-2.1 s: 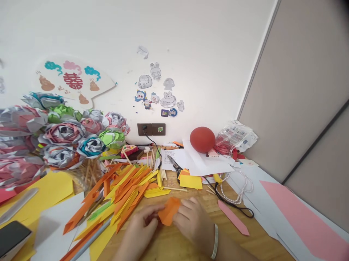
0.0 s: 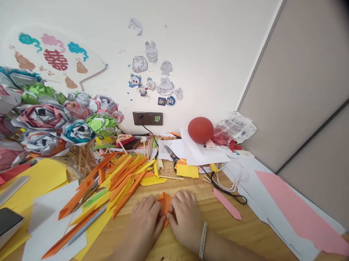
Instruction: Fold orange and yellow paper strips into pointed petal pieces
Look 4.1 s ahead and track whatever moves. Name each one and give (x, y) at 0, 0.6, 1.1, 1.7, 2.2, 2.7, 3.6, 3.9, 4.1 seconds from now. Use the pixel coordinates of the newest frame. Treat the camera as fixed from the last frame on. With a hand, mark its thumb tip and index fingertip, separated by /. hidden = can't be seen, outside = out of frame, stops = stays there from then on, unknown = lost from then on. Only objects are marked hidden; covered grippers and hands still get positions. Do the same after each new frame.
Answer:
left hand: (163, 213)/(161, 219) (166, 211)/(159, 218) (167, 212)/(159, 218) (167, 211)/(158, 217) (161, 214)/(157, 218) (162, 213)/(158, 217) (163, 210)/(158, 213) (162, 209)/(156, 214) (153, 200)/(151, 204)
right hand: (171, 212)/(172, 213) (166, 223)/(171, 213) (166, 226)/(172, 213) (174, 207)/(172, 208) (169, 214)/(172, 212) (164, 221)/(171, 212) (174, 207)/(172, 207) (166, 214)/(171, 208) (172, 212)/(172, 210)

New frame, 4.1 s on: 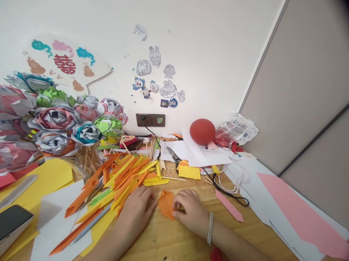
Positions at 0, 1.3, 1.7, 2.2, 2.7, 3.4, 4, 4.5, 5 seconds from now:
orange paper petal piece: (167, 204) (168, 201) (169, 201) (168, 202) (169, 202) (167, 201) (170, 201) (167, 196) (175, 209)
left hand: (156, 200)/(153, 204) (161, 204)/(158, 212) (160, 204)/(158, 210) (159, 209)/(158, 215) (160, 203)/(159, 209) (159, 204)/(159, 209) (159, 204)/(154, 210) (169, 218)/(172, 210) (170, 234)/(177, 213)
right hand: (174, 213)/(174, 211) (175, 207)/(177, 206) (175, 207)/(177, 206) (173, 213)/(176, 210) (173, 209)/(176, 208) (171, 205)/(170, 205) (187, 206)/(177, 213) (179, 212)/(173, 212) (185, 201)/(172, 196)

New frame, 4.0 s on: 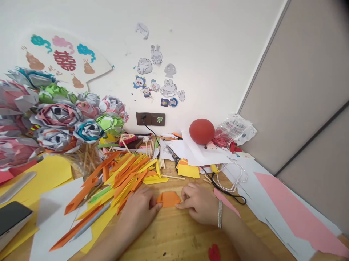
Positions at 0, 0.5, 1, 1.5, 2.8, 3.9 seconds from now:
orange paper petal piece: (169, 199) (167, 194) (174, 207) (169, 197) stops
left hand: (158, 202)/(153, 208) (168, 215)/(171, 208) (169, 231)/(176, 211) (162, 206)/(166, 196) (161, 199)/(162, 205) (162, 196)/(159, 202)
right hand: (186, 204)/(176, 210) (178, 209)/(172, 210) (185, 199)/(172, 194) (177, 201)/(177, 200) (175, 199)/(177, 200) (169, 200)/(168, 202)

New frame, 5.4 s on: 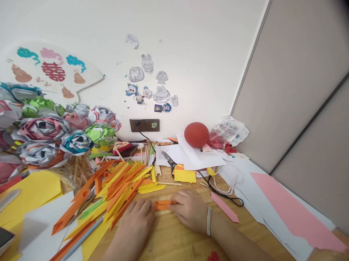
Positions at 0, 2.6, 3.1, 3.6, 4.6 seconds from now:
orange paper petal piece: (163, 205) (164, 212) (164, 219) (165, 211) (112, 186)
left hand: (150, 213)/(152, 216) (156, 214)/(158, 220) unknown
right hand: (174, 210)/(170, 211) (174, 209)/(169, 211) (168, 215)/(166, 219) (174, 206)/(164, 208) (193, 180)/(186, 182)

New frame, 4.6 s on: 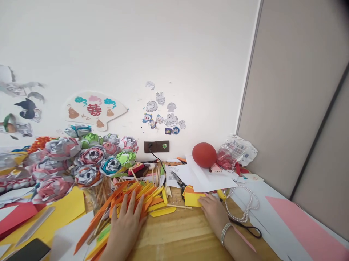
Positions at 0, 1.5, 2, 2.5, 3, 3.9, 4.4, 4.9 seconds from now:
orange paper petal piece: (130, 205) (148, 205) stops
yellow paper strip: (195, 199) (183, 218) (187, 220) (177, 227) (173, 241) (180, 242) stops
right hand: (205, 203)/(198, 205) (190, 226)/(188, 229) (196, 215)/(194, 211) (184, 238)/(178, 233) (183, 246)/(177, 242) (181, 235)/(180, 235) (188, 225)/(181, 223) outside/(175, 237)

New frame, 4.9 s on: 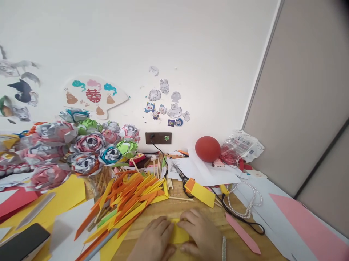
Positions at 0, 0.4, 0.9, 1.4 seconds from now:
yellow paper strip: (179, 232) (181, 241) (179, 236) (182, 231)
left hand: (167, 241)/(175, 226) (167, 250)/(176, 240) unknown
right hand: (179, 254)/(176, 229) (178, 251)/(176, 231) (178, 242)/(174, 224) (183, 229)/(182, 229)

